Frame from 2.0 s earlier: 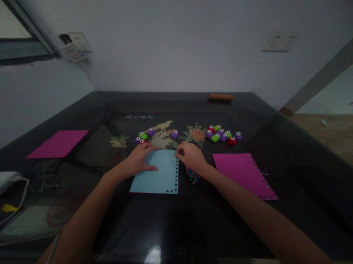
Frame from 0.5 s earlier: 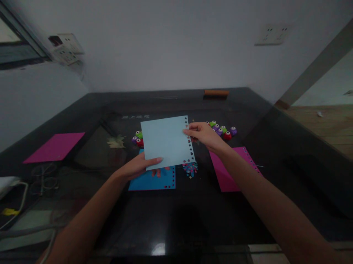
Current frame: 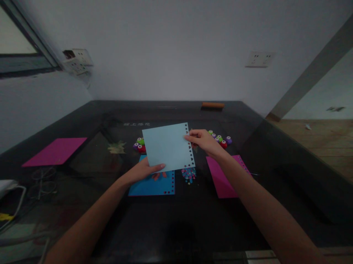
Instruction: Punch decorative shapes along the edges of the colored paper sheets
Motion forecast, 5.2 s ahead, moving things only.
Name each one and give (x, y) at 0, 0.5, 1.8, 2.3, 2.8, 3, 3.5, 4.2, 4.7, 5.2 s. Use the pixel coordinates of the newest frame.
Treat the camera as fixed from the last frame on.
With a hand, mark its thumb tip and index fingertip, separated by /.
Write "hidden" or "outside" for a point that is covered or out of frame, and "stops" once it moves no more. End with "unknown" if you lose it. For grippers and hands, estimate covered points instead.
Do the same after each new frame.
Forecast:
light blue paper sheet: (168, 147) (149, 134) (145, 135) (159, 142) (166, 150) (166, 149) (165, 149) (165, 149) (163, 150) (164, 154)
purple craft punch: hidden hidden (178, 145) (197, 161) (200, 161) (199, 161) (198, 162) stops
left hand: (167, 167)/(165, 174) (157, 150)/(157, 151) (158, 150)/(158, 152) (169, 159)/(171, 167) (176, 168)/(178, 180) (177, 168)/(179, 180) (177, 169)/(179, 181) (176, 170)/(179, 181) (176, 172)/(178, 184) (177, 175)/(177, 188)
right hand: (184, 137)/(188, 142) (185, 135)/(183, 141) (173, 148)/(178, 147) (193, 169)/(195, 156) (200, 160)/(200, 157) (199, 162)/(199, 157) (196, 166)/(196, 161) (196, 167)/(197, 160) (195, 167)/(198, 161) (193, 170)/(194, 162)

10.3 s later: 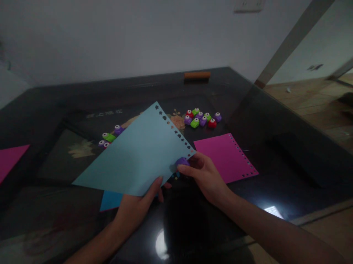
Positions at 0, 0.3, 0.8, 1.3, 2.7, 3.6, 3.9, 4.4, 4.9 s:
light blue paper sheet: (139, 153) (140, 152) (136, 148) (124, 141) (125, 139) (131, 138) (138, 139) (137, 138) (143, 141)
purple craft punch: (182, 164) (182, 163) (178, 163) (181, 156) (178, 170) (188, 155) (191, 154) (209, 128) (212, 107)
left hand: (161, 179)/(160, 199) (161, 178)/(161, 195) (157, 173)/(158, 190) (150, 169)/(150, 188) (148, 167)/(149, 185) (147, 164)/(145, 183) (146, 166)/(143, 185) (143, 166)/(140, 185) (146, 168)/(141, 185)
right hand: (177, 167)/(178, 155) (177, 168)/(178, 156) (174, 170)/(176, 159) (184, 151)/(177, 154) (175, 176)/(169, 162) (182, 162)/(181, 145) (184, 161)/(188, 146) (204, 134)/(204, 122) (209, 108)/(209, 104)

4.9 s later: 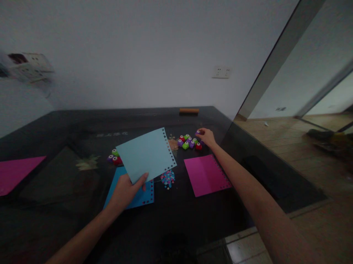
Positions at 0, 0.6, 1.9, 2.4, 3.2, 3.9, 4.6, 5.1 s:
light blue paper sheet: (147, 155) (151, 157) (175, 172) (177, 170) (205, 162) (208, 171) (208, 171) (207, 174)
left hand: (147, 174)/(141, 190) (150, 176)/(143, 191) (159, 182)/(161, 182) (157, 180)/(152, 161) (184, 176)/(188, 176) (188, 195)/(194, 187) stops
right hand: (197, 135)/(197, 132) (196, 135)/(196, 133) (192, 173)/(191, 171) (193, 170)/(192, 168) (218, 163)/(219, 159) (220, 169)/(220, 164) (219, 169)/(219, 163) (220, 166)/(220, 161)

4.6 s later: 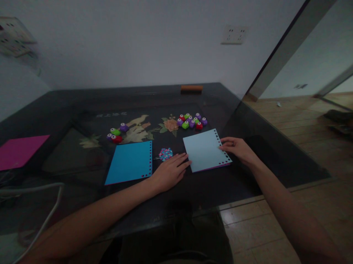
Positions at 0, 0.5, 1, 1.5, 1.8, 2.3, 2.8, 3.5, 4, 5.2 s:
bright blue paper sheet: (130, 162) (130, 162) (130, 162) (130, 162) (130, 162) (130, 162) (130, 161) (130, 160) (123, 151) (159, 142)
left hand: (183, 171)/(191, 163) (183, 171)/(191, 163) (183, 169)/(193, 160) (125, 143)/(130, 139) (124, 148)/(129, 142) (129, 153)/(130, 143) (129, 153)/(131, 143) (128, 152)/(126, 141) unknown
right hand: (218, 148)/(219, 143) (220, 145)/(220, 140) (218, 146)/(219, 142) (163, 145)/(161, 140) (146, 149)/(148, 138) (146, 153)/(148, 142) (147, 151)/(147, 144) (147, 148)/(151, 148) (144, 136)/(151, 140) (174, 147)/(182, 150)

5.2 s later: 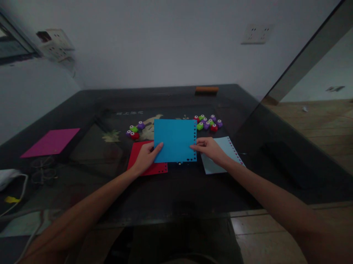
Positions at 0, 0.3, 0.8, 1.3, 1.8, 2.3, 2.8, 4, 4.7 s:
bright blue paper sheet: (175, 141) (174, 140) (175, 141) (178, 142) (180, 140) (181, 138) (180, 138) (186, 124) (188, 126)
purple craft punch: (129, 133) (129, 133) (129, 133) (129, 133) (129, 133) (129, 134) (125, 135) (176, 157) (177, 158)
left hand: (163, 145)/(160, 153) (162, 145)/(159, 152) (162, 145)/(161, 152) (161, 142)/(155, 152) (122, 127)/(124, 125) (129, 138)/(129, 131) (128, 138)/(126, 135) (182, 162)/(183, 153) (180, 162)/(179, 156)
right hand: (189, 147)/(197, 151) (189, 147)/(195, 152) (190, 145)/(195, 152) (189, 152)/(192, 153) (190, 149)/(194, 151) (191, 148)/(193, 149) (190, 148)/(192, 148) (194, 140)/(197, 144) (194, 143)/(200, 151)

